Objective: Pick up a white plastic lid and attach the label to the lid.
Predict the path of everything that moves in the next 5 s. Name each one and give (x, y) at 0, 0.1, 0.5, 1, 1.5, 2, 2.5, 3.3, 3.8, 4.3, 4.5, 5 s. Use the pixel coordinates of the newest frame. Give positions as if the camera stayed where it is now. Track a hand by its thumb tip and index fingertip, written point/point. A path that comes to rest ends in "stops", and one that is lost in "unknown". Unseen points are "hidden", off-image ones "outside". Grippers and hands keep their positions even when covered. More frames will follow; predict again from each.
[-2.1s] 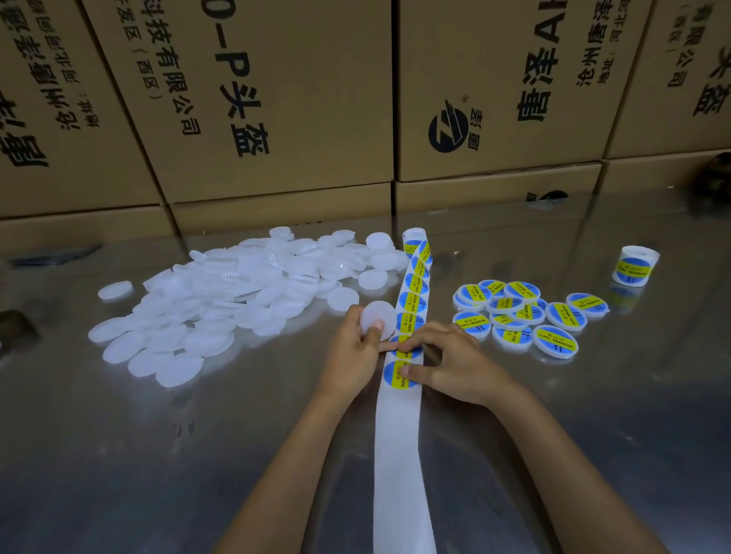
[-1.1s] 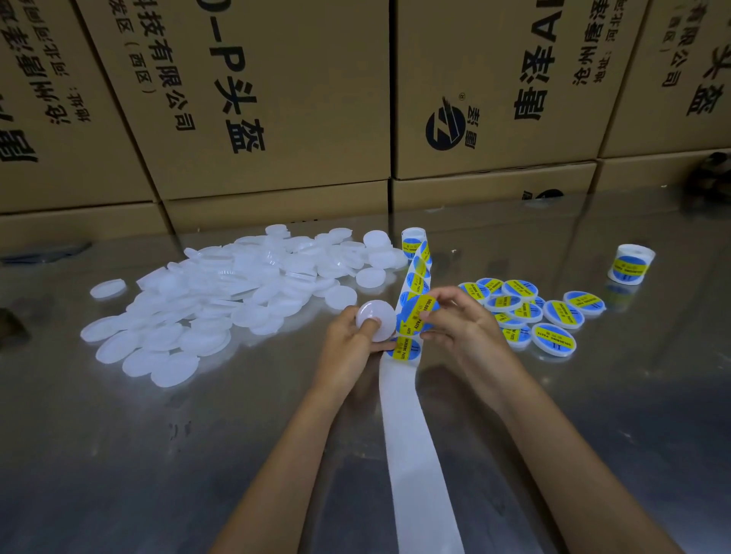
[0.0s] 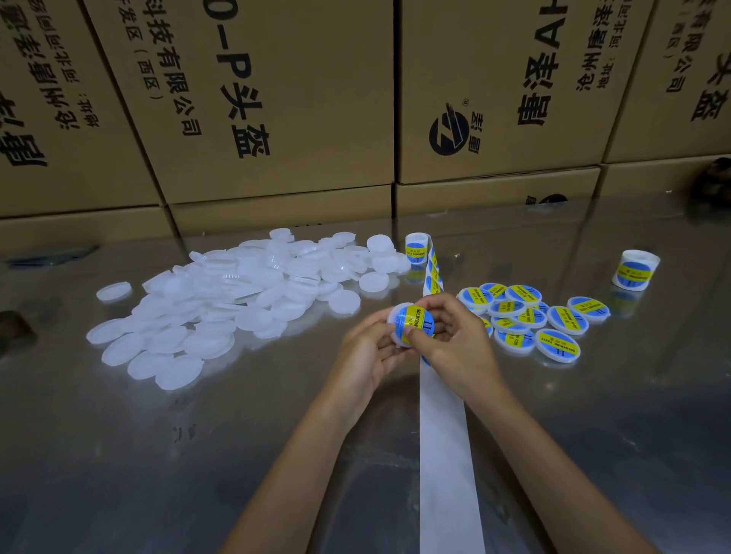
white plastic lid: (408, 324) (408, 324) (411, 324) (403, 321) (405, 317) (413, 339) (404, 338) (409, 335) (415, 330) (397, 326) (407, 322) (429, 306)
round blue and yellow label: (413, 324) (413, 324) (415, 324) (403, 321) (405, 317) (413, 339) (404, 338) (409, 335) (415, 330) (397, 326) (407, 322) (429, 304)
left hand: (394, 327)/(413, 312) (394, 326)/(413, 311) (397, 332)/(417, 311) (395, 327)/(405, 313) (389, 323)/(410, 322) (421, 344)/(416, 314) (387, 307)/(404, 314) (396, 313)/(400, 320) (416, 336)/(412, 309) (382, 308)/(385, 309) (401, 326)/(397, 304) (374, 323)/(381, 310)
right hand: (403, 328)/(412, 311) (404, 330)/(413, 311) (402, 328)/(415, 312) (396, 329)/(405, 305) (397, 320)/(418, 338) (423, 307)/(425, 345) (394, 327)/(393, 331) (387, 340)/(387, 321) (426, 302)/(406, 312) (397, 330)/(429, 352) (420, 310)/(447, 349) (429, 306)/(429, 335)

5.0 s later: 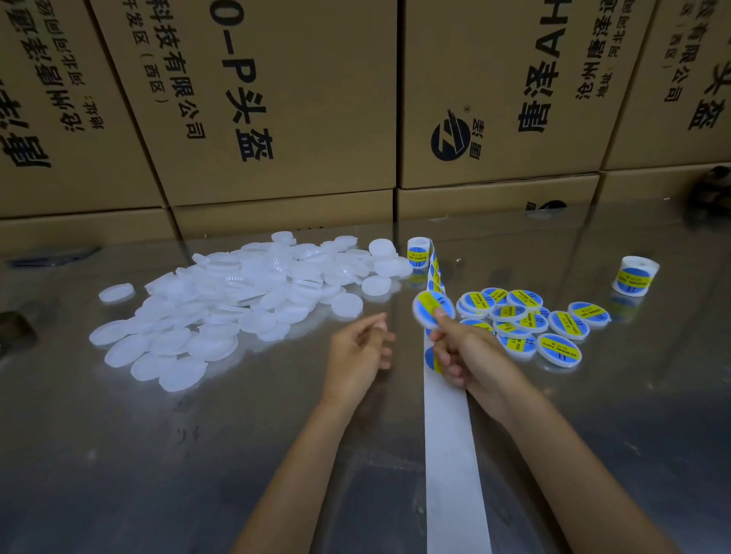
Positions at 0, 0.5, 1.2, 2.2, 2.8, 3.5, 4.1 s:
white plastic lid: (433, 310) (450, 316) (472, 325) (472, 325) hidden hidden hidden
white plastic lid: (346, 305) (346, 305) (357, 305) (392, 321) (380, 319) (411, 315) (426, 318)
round blue and yellow label: (433, 308) (450, 315) (472, 323) (472, 323) hidden hidden hidden
round blue and yellow label: (433, 360) (433, 360) (433, 360) (413, 374) (416, 347) (429, 316) (430, 318)
label roll with white backing strip: (447, 408) (447, 408) (447, 408) (413, 411) (421, 407) (448, 406) (448, 406)
left hand: (377, 327)/(384, 314) (347, 328)/(343, 310) (362, 315)/(341, 298) (388, 327)/(393, 319) (374, 331)/(379, 315) (410, 331)/(406, 293) (424, 331)/(419, 295)
right hand: (432, 310)/(432, 339) (462, 325)/(454, 322) (441, 354)/(429, 332) (407, 366)/(411, 345) (416, 340)/(417, 336) (419, 323)/(434, 302) (420, 324)/(436, 305)

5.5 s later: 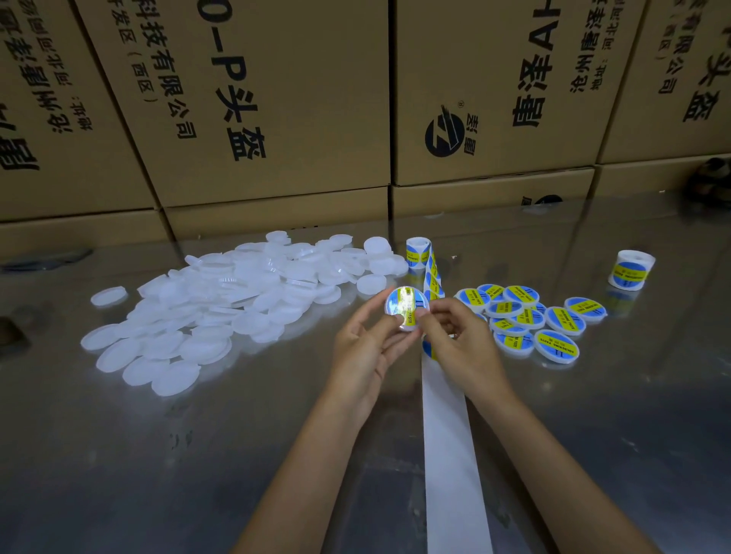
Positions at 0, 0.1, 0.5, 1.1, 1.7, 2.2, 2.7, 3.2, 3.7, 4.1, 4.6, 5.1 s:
white plastic lid: (407, 308) (406, 310) (418, 321) (394, 328) (408, 329) (397, 330) (398, 332) (407, 327) (400, 329) (405, 327) hidden hidden
round blue and yellow label: (407, 308) (406, 310) (418, 321) (394, 328) (408, 329) (397, 330) (398, 332) (407, 327) (400, 329) (405, 327) hidden hidden
left hand: (403, 316)/(400, 288) (406, 316)/(397, 295) (411, 317)/(394, 314) (383, 302)/(381, 314) (411, 328)/(401, 309) (390, 312)/(392, 308) (405, 328)/(393, 311) (394, 325)/(402, 306) (401, 324)/(397, 307) (389, 307)/(397, 301) (363, 325)/(373, 313) (357, 307)/(363, 294)
right hand: (421, 309)/(419, 313) (419, 308)/(419, 307) (434, 305)/(422, 303) (387, 334)/(394, 314) (421, 303)/(400, 308) (398, 331)/(395, 303) (411, 311)/(394, 310) (408, 326)/(405, 304) (406, 321)/(396, 307) (404, 328)/(403, 302) (495, 324)/(520, 305) (473, 321)/(474, 302)

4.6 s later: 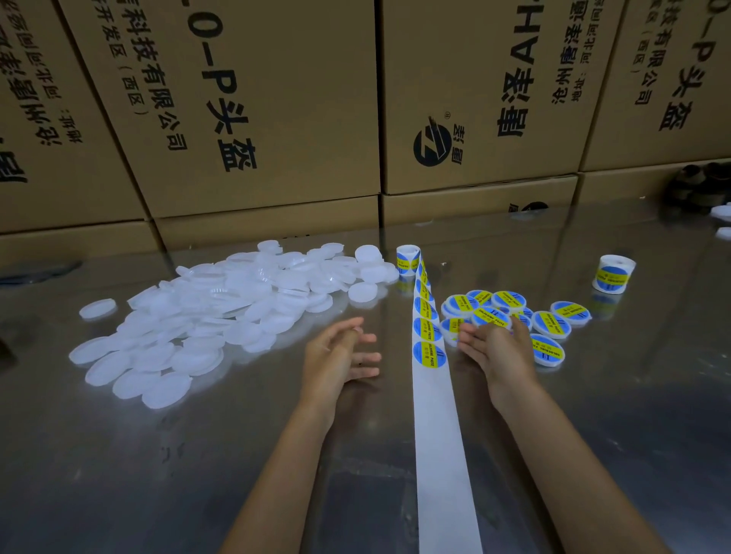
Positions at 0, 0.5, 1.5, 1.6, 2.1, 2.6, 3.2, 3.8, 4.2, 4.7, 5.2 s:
white plastic lid: hidden hidden (354, 309) (360, 315) (386, 323) (381, 324) (407, 322) (420, 322) (415, 315) (422, 316) (408, 326)
round blue and yellow label: (429, 354) (429, 354) (429, 354) (414, 364) (406, 370) (405, 341) (425, 318) (424, 321) (417, 314) (423, 316) (408, 326)
label roll with white backing strip: (435, 409) (435, 409) (435, 409) (418, 402) (410, 406) (412, 406) (420, 404) stops
left hand: (354, 332)/(364, 321) (348, 315)/(355, 302) (344, 315)/(343, 311) (349, 318)/(349, 315) (377, 324)/(380, 330) (373, 325)/(376, 329) (400, 322)/(411, 311) (406, 323)/(418, 307) (402, 319)/(412, 305) (407, 319)/(420, 312) (409, 327)/(406, 300)
right hand: (483, 330)/(507, 310) (462, 327)/(463, 308) (422, 355)/(416, 324) (412, 357)/(412, 326) (399, 363)/(404, 349) (406, 337)/(409, 330) (415, 324)/(427, 305) (408, 325)/(425, 311) (409, 320)/(435, 300) (441, 302)/(441, 337) (408, 313)/(400, 315)

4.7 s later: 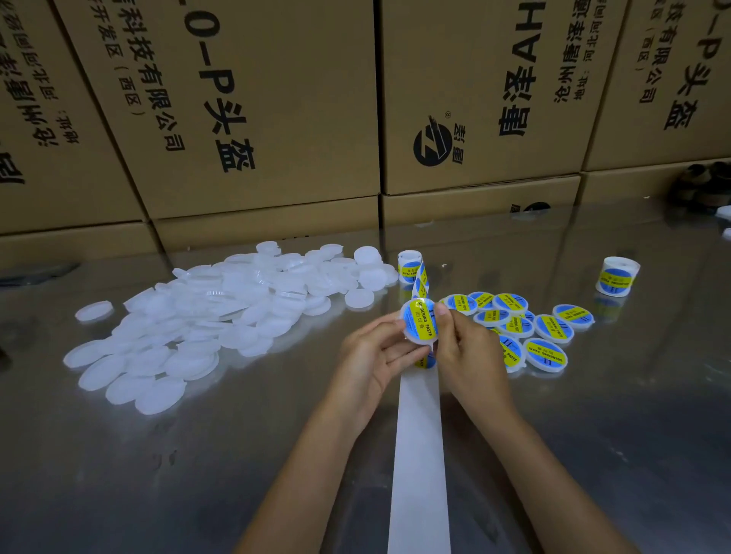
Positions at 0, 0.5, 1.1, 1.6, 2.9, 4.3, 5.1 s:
white plastic lid: (420, 321) (405, 331) (413, 336) (396, 338) (405, 337) (450, 322) (450, 322)
white plastic lid: (359, 298) (359, 298) (359, 298) (359, 298) (359, 298) (367, 298) (361, 326)
round blue and yellow label: (420, 321) (406, 331) (414, 335) (396, 338) (405, 336) (450, 321) (450, 321)
round blue and yellow label: (425, 360) (425, 360) (425, 360) (425, 360) (425, 360) (425, 360) (408, 367)
label roll with white backing strip: (419, 411) (419, 411) (419, 411) (419, 411) (419, 411) (419, 411) (401, 417)
left hand: (405, 324)/(418, 316) (407, 332)/(404, 304) (420, 344)/(413, 309) (386, 311)/(397, 311) (407, 336)/(408, 310) (365, 307)/(364, 305) (361, 323)/(360, 318)
right hand: (440, 306)/(440, 342) (406, 318)/(398, 320) (427, 306)/(430, 348) (382, 342)/(385, 318) (417, 318)/(400, 316) (450, 324)/(441, 319) (403, 366)/(399, 341)

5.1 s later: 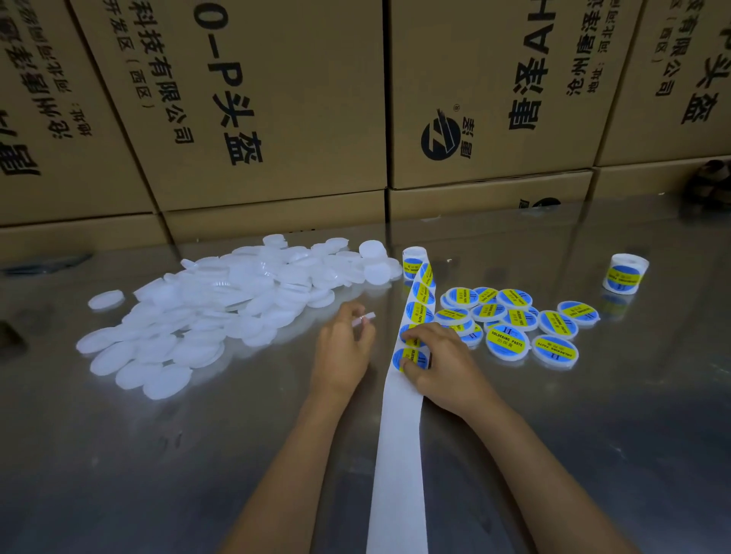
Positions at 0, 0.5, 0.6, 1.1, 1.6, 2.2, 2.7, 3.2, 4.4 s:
white plastic lid: (363, 319) (380, 315) (382, 317) (383, 323) (404, 323) (411, 323) (410, 316) (411, 320) (403, 332)
round blue and yellow label: (409, 360) (403, 371) (402, 372) (400, 362) (416, 321) (419, 324) (413, 315) (412, 320) (404, 332)
label roll with white backing strip: (401, 409) (400, 412) (403, 411) (401, 411) (425, 407) stops
left hand: (364, 315)/(362, 311) (371, 320)/(377, 314) (371, 320)/(378, 315) (374, 327)/(382, 324) (396, 327)/(407, 320) (398, 327)/(412, 326) (394, 322)/(407, 318) (403, 325)/(413, 324) (411, 344)/(402, 310)
right hand: (404, 359)/(401, 334) (394, 375)/(401, 347) (393, 378)/(398, 353) (400, 356)/(404, 348) (411, 324)/(424, 309) (412, 325)/(425, 312) (405, 320)/(423, 296) (413, 311)/(431, 339) (404, 317)/(395, 312)

